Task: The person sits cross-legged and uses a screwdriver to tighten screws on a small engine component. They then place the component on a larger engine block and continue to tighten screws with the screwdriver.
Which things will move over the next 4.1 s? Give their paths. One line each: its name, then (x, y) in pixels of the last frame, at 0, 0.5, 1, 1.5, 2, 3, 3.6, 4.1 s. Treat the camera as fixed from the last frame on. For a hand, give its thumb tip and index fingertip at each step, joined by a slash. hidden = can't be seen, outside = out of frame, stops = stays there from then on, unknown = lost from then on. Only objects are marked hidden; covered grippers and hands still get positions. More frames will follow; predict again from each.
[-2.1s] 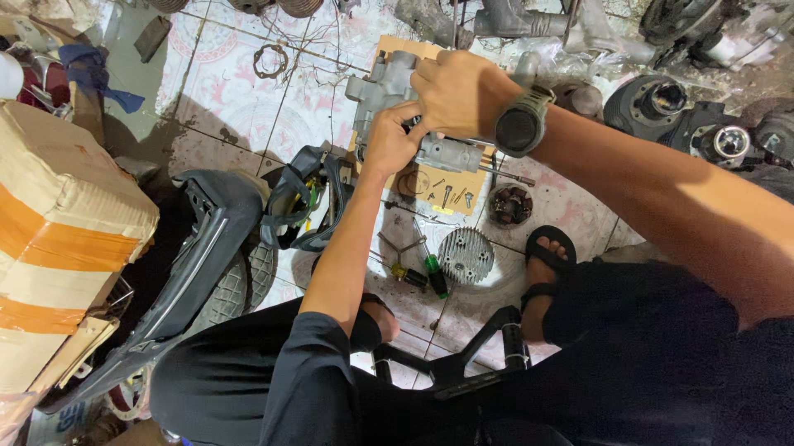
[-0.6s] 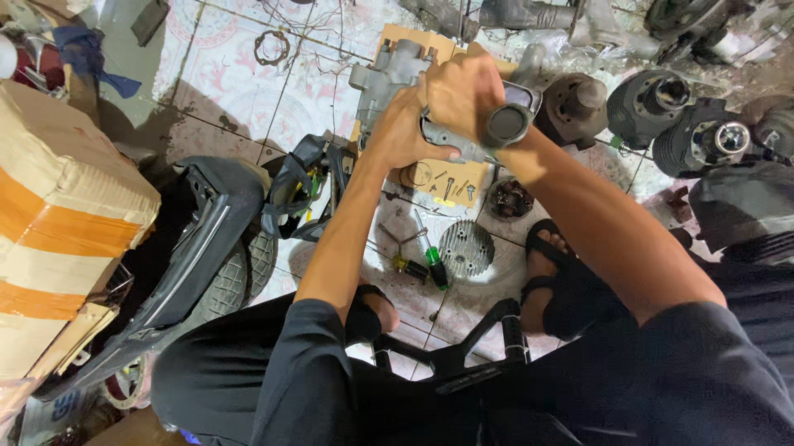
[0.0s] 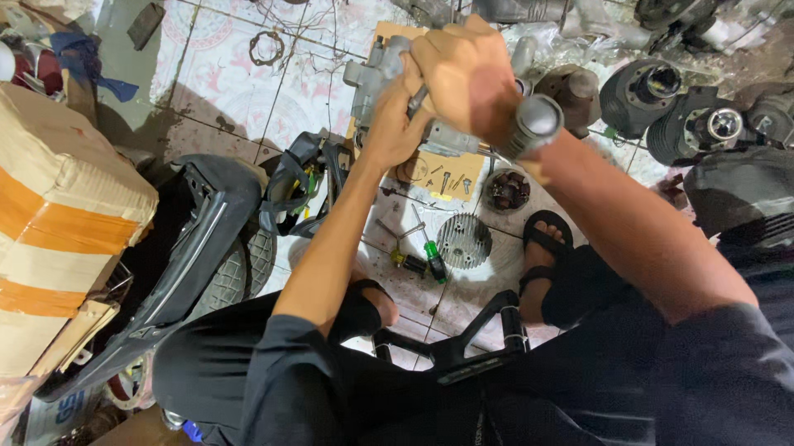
metal T-handle socket wrench: (418, 99) (352, 78) (385, 42) (385, 37) (389, 39) (399, 38) (403, 40) (404, 35)
small metal screw: hidden hidden hidden (471, 135) (469, 80) (478, 82) (464, 92) (462, 90)
left hand: (436, 103)/(428, 82) (362, 98)/(377, 99) (403, 61)/(414, 83) (400, 54)/(406, 77) (402, 53)/(406, 75) (408, 56)/(407, 77) stops
right hand: (422, 68)/(427, 69) (438, 194)/(442, 187) (439, 185)/(447, 190) (466, 143)/(475, 142) (477, 82)/(482, 83) (469, 91)/(467, 91) (467, 93)/(474, 89) (463, 92)/(471, 95)

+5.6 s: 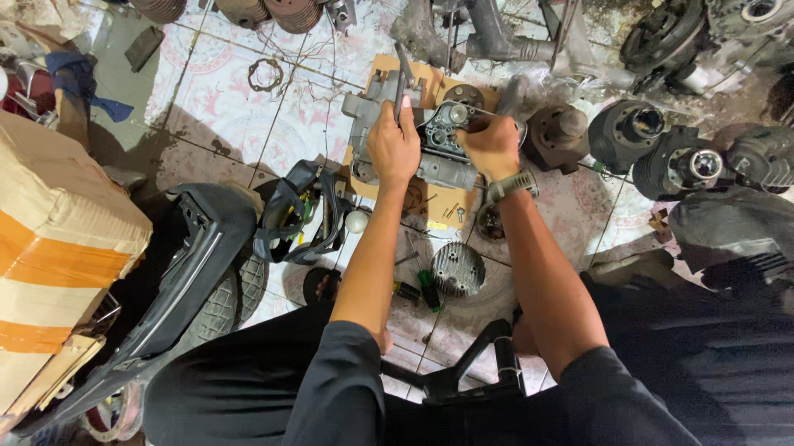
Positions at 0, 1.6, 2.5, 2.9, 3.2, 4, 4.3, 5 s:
metal T-handle socket wrench: (401, 82) (389, 228) (393, 228) (393, 236) stops
yellow and black screwdriver: (406, 291) (406, 291) (452, 286) (532, 243) (542, 229) (603, 143) (620, 71) (581, 72)
small metal screw: hidden hidden hidden hidden hidden (430, 216) (422, 144) hidden
left hand: (405, 100)/(402, 119) (386, 244)/(387, 242) (386, 248)/(380, 244) (444, 217)/(442, 212) (451, 215)/(445, 214) (422, 224)/(423, 217) (419, 154)/(421, 140) (443, 128)/(448, 120)
right hand: (461, 134)/(464, 133) (413, 266)/(427, 270) (463, 303)/(463, 285) (546, 255)/(550, 242) (546, 245)/(558, 232) (591, 167)/(598, 106) (601, 76)/(680, 23) (567, 89)/(623, 32)

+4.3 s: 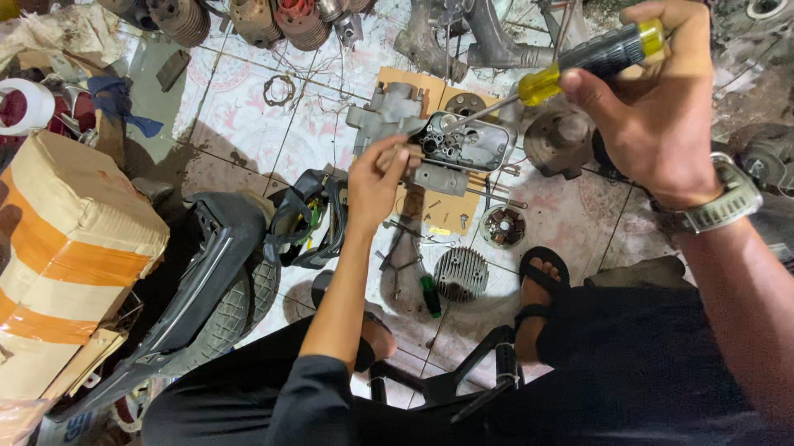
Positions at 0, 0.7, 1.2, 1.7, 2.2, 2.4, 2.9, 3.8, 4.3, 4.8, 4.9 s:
yellow and black screwdriver: (571, 71) (542, 73) (505, 86) (477, 95) (457, 101) (452, 100) (447, 102) (452, 104) (445, 107) (454, 108) (453, 110)
left hand: (408, 156)/(410, 143) (437, 133)/(441, 124) (438, 137)/(442, 125) (429, 136)/(435, 137) (430, 126)/(438, 123) (439, 127)/(445, 118) (447, 123)/(449, 128) (449, 128)/(451, 125) (444, 130)/(452, 127) (450, 132)/(454, 121) (450, 134)/(454, 125)
right hand: (562, 76)/(629, 23) (537, 89)/(582, 34) (502, 108)/(534, 55) (477, 116)/(493, 68) (467, 121)/(460, 70) (462, 119)/(452, 70) (452, 119)/(446, 72) (449, 117)/(457, 75) (450, 118)/(447, 82) (446, 113)/(462, 87) (451, 119)/(458, 89)

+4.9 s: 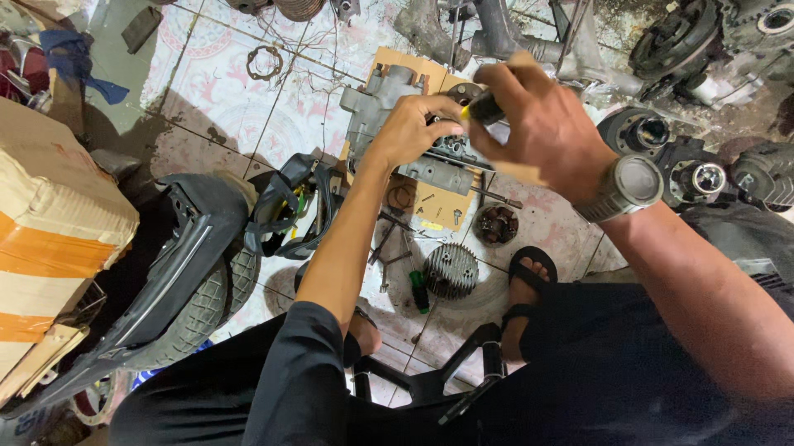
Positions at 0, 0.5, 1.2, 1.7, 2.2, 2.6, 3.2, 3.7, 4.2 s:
left hand: (462, 130)/(466, 121) (466, 132)/(468, 125) (457, 129)/(464, 126) (462, 127)/(464, 131) (463, 126)/(473, 124) (461, 126)/(471, 124) (451, 131)/(457, 124) (446, 125)/(449, 128) (448, 126)/(451, 127)
right hand: (473, 118)/(485, 84) (487, 126)/(494, 80) (468, 120)/(503, 87) (471, 116)/(507, 88) (483, 122)/(495, 83) (481, 118)/(497, 87) (480, 113)/(486, 79) stops

